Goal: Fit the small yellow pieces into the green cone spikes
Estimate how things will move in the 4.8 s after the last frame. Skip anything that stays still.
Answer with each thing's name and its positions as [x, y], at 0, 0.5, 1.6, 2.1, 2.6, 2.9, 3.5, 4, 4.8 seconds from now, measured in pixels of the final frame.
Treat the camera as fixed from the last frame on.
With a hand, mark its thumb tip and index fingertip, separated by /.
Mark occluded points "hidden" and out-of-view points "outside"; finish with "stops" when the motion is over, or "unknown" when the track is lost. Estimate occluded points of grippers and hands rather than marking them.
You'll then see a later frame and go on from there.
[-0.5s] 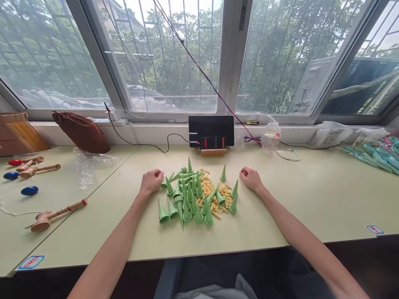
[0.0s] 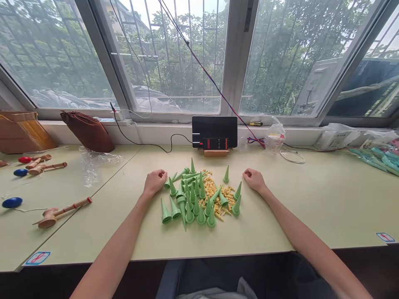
left hand: [167, 174]/[167, 178] [167, 174]/[167, 178] [167, 174]/[167, 178] [166, 174]/[167, 178] [166, 174]/[167, 177] [166, 175]/[167, 178] [167, 174]/[167, 178] [164, 168]/[164, 175] [214, 227]/[205, 232]
right hand: [245, 174]/[244, 176] [244, 174]/[244, 176] [244, 174]/[244, 176] [244, 174]/[244, 176] [244, 174]/[244, 176] [244, 174]/[244, 177] [241, 170]/[242, 173] [232, 163]/[231, 172] [234, 160]/[221, 170]

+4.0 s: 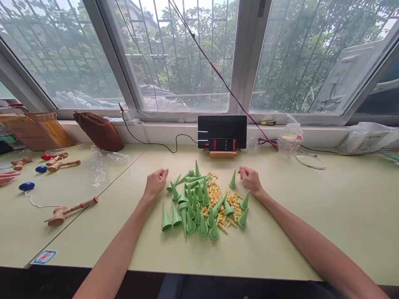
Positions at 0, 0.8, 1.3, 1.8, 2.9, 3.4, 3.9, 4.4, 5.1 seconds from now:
pile of small yellow pieces: [222, 202] [222, 202] [224, 198] [226, 197] [228, 192] stops
green cone spike: [214, 231] [218, 227] [226, 208] [229, 205] stops
green cone spike: [203, 228] [205, 220] [212, 206] [214, 204] [214, 204] [214, 204] [214, 204] [214, 204] [222, 205]
green cone spike: [191, 224] [191, 224] [191, 224] [191, 224] [191, 224] [191, 224] [191, 224] [191, 224] [204, 211]
green cone spike: [184, 222] [184, 222] [184, 222] [184, 222] [184, 222] [184, 222] [184, 222] [184, 222] [193, 206]
left hand: [169, 170]/[169, 176] [217, 239]/[208, 243] [219, 218]/[221, 225] [246, 245]/[237, 242] [246, 212]/[234, 216] [186, 159]/[191, 167] [183, 162]/[189, 172] [165, 191]/[155, 204] [192, 208]/[175, 212]
right hand: [240, 167]/[238, 176] [243, 164]/[228, 174] [247, 161]/[231, 173] [247, 161]/[232, 172] [251, 161]/[237, 170] stops

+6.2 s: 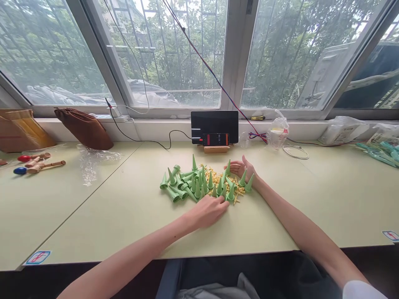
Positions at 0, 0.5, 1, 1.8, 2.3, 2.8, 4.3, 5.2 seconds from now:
pile of small yellow pieces: [223, 184] [226, 181] [226, 179] stops
green cone spike: [243, 179] [243, 179] [243, 179] [243, 179] [243, 179] [247, 171] [250, 172] [250, 172]
green cone spike: [231, 194] [235, 187] [237, 179] stops
green cone spike: [190, 194] [190, 194] [190, 194] [190, 194] [191, 192] [194, 195] [204, 197] hidden
left hand: [222, 208]/[220, 211] [239, 204]/[230, 200] [240, 192]/[232, 193] [202, 211]/[198, 216] [214, 199]/[208, 201] [223, 195]/[219, 195] [198, 198]/[194, 202] [164, 161]/[163, 163]
right hand: [243, 154]/[230, 164] [243, 153]/[231, 162] [258, 141]/[249, 148] [233, 208]/[244, 214] [244, 202]/[251, 208] [241, 194]/[248, 198] [214, 192]/[215, 197] [222, 148]/[224, 154]

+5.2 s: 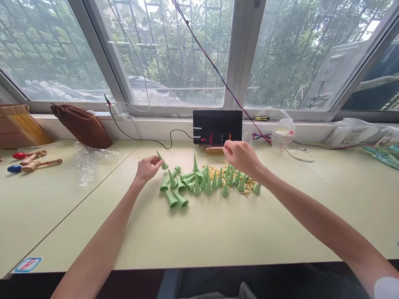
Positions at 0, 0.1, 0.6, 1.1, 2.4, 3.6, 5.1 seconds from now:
green cone spike: [162, 161] [166, 164] [171, 167] [171, 167] [171, 168] [171, 168] [185, 156]
left hand: [165, 161]/[164, 163] [169, 166]/[166, 167] [174, 172]/[172, 172] [174, 171]/[172, 173] [166, 171]/[168, 165] [168, 172]/[170, 167] [190, 155]/[188, 162]
right hand: [226, 148]/[228, 155] [227, 147]/[228, 152] [225, 165]/[223, 163] [222, 174]/[221, 170] [214, 164]/[210, 163] [214, 168]/[208, 168] [210, 194]/[211, 201]

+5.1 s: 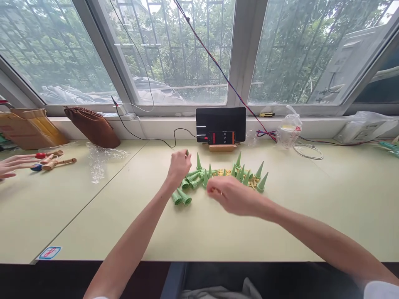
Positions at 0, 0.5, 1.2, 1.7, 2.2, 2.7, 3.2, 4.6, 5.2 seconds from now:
green cone spike: [187, 154] [191, 160] stops
small yellow piece: [209, 191] [210, 202] [227, 192] [232, 187] [228, 187] [222, 188] stops
left hand: [192, 153]/[191, 160] [196, 159]/[195, 161] [216, 183]/[208, 186] [208, 181]/[202, 186] [200, 178]/[200, 175] [215, 186]/[215, 186] [221, 188]/[221, 191] [219, 188]/[221, 185] [217, 187]/[223, 185]
right hand: [212, 191]/[213, 198] [211, 204]/[208, 206] [228, 194]/[226, 197] [234, 188]/[233, 191] [230, 191]/[229, 193] [225, 191]/[223, 193] [226, 191]/[224, 191] [224, 193]/[227, 199] [225, 193]/[222, 193]

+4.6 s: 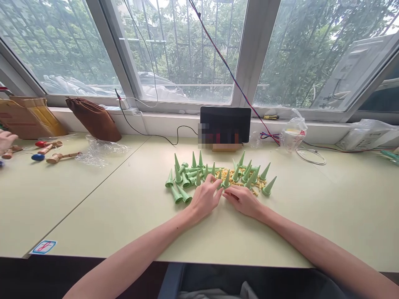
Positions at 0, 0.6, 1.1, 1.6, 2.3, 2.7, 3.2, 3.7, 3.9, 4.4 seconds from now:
green cone spike: [219, 176] [219, 176] [216, 182] [216, 179] [217, 179] [218, 181] [219, 181] [210, 172] [206, 167] [205, 167]
left hand: [221, 188]/[222, 185] [219, 187]/[225, 185] [216, 181]/[220, 180] [217, 180]/[214, 168] [222, 180]/[219, 182] [222, 180]/[222, 184] [221, 180]/[221, 183] [215, 175]/[211, 173] [211, 173]/[206, 171] [210, 173]/[206, 172]
right hand: [226, 194]/[228, 200] [227, 193]/[224, 194] [227, 192]/[225, 192] [227, 193]/[224, 191] [226, 194]/[224, 195] [227, 195]/[225, 196] [227, 195]/[224, 196] [227, 197]/[222, 197] [227, 195]/[221, 196] [227, 187]/[219, 178]

